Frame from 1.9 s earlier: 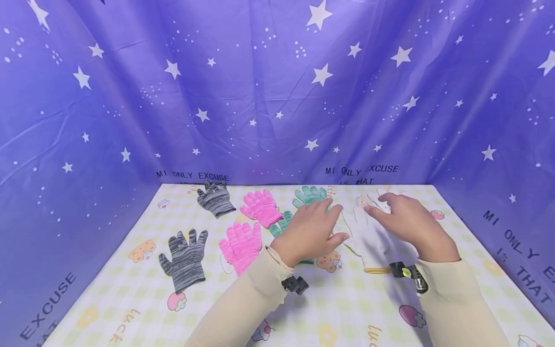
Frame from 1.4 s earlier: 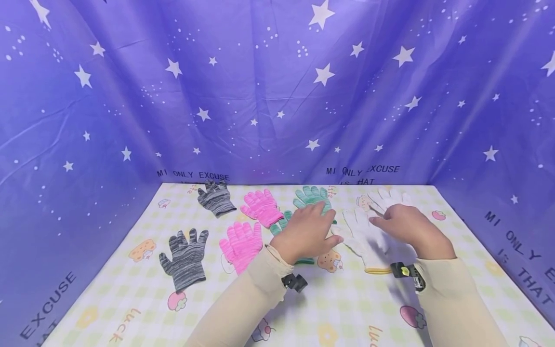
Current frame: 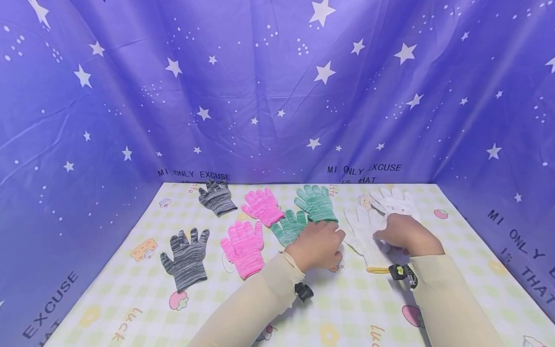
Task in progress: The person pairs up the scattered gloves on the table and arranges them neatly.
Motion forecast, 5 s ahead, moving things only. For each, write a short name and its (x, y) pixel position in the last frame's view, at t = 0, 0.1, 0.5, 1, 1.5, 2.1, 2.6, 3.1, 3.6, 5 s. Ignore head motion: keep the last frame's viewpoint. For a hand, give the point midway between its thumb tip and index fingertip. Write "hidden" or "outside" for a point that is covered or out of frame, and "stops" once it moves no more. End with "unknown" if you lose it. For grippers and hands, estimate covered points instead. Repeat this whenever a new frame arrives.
white glove with yellow cuff: (368, 240) (367, 240) (368, 239) (368, 239) (368, 239) (368, 240) (370, 240) (377, 244) (382, 250) (392, 300)
right hand: (391, 242) (391, 242) (391, 241) (394, 244) (398, 244) (395, 237) (394, 233) (397, 233) (404, 240) (421, 303)

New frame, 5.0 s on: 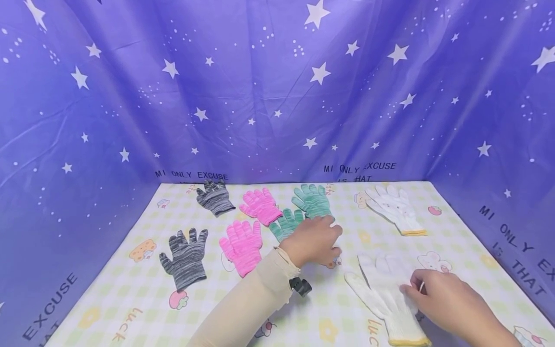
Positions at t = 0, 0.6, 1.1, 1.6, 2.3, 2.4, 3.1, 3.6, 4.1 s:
left hand: (345, 246) (350, 252) (373, 273) (374, 281) (370, 281) (370, 281) (362, 283) (358, 283) (356, 283)
right hand: (416, 296) (417, 299) (409, 294) (409, 293) (412, 280) (412, 276) (408, 248) (409, 236) (407, 226)

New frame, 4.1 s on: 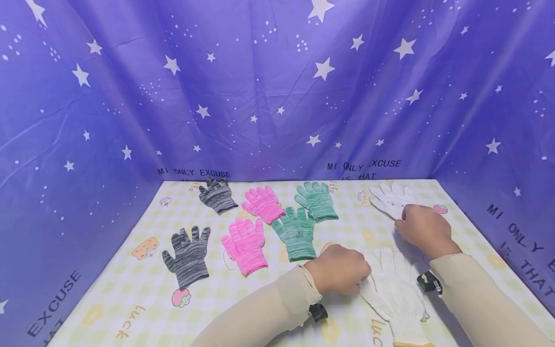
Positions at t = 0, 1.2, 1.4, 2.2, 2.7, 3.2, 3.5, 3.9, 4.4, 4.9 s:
white glove with yellow cuff and dark specks: (396, 201) (396, 200) (396, 199) (398, 198) (401, 201) (407, 205) (408, 207) (412, 214) (413, 221) (414, 228)
left hand: (359, 283) (360, 284) (361, 285) (360, 284) (361, 285) (360, 285) (360, 285) (358, 279) (356, 269) (358, 264)
right hand: (412, 225) (412, 223) (414, 221) (423, 214) (430, 211) (440, 206) (442, 205) (447, 205) (449, 210) (454, 216)

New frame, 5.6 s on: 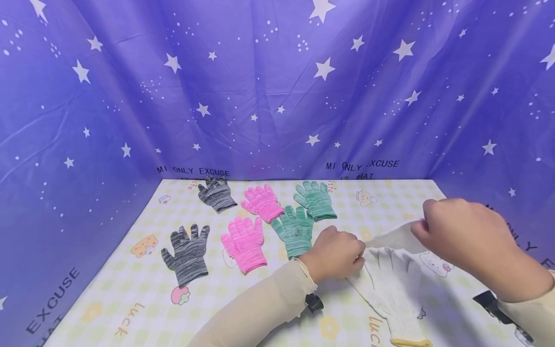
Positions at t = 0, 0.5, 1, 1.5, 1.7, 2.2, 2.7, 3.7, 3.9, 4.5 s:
white glove with yellow cuff and dark specks: (402, 238) (401, 238) (407, 235) (400, 248) (397, 257) (393, 274) (391, 281) (395, 284) (392, 281) (395, 296)
left hand: (365, 260) (375, 248) (390, 233) (385, 245) (381, 250) (372, 266) (362, 279) (355, 283) (352, 284) (368, 268)
right hand: (445, 229) (444, 229) (451, 228) (442, 253) (438, 263) (425, 291) (413, 315) (400, 332) (401, 318) (393, 261)

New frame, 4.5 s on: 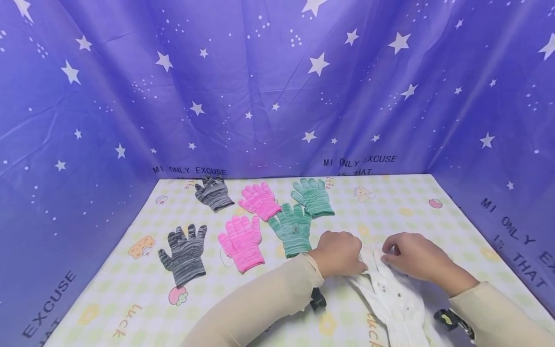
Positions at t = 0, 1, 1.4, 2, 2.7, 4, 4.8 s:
white glove with yellow cuff and dark specks: (393, 292) (393, 288) (393, 287) (394, 286) (395, 287) (397, 287) (405, 285)
left hand: (366, 265) (378, 250) (377, 248) (363, 274) (359, 286) (374, 295) (380, 315)
right hand: (391, 257) (400, 249) (399, 251) (408, 258) (408, 254) (418, 250) (423, 255)

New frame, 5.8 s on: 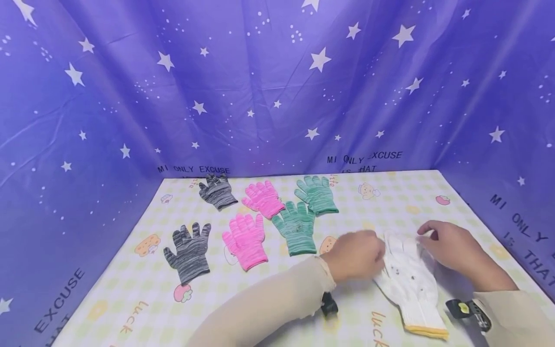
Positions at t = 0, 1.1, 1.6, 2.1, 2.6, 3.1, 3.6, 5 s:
white glove with yellow cuff and dark specks: (410, 280) (401, 274) (407, 289) (410, 292) (410, 292) (399, 286) stops
left hand: (385, 267) (383, 236) (386, 271) (392, 284) (381, 271) (340, 242) (315, 224) (299, 210)

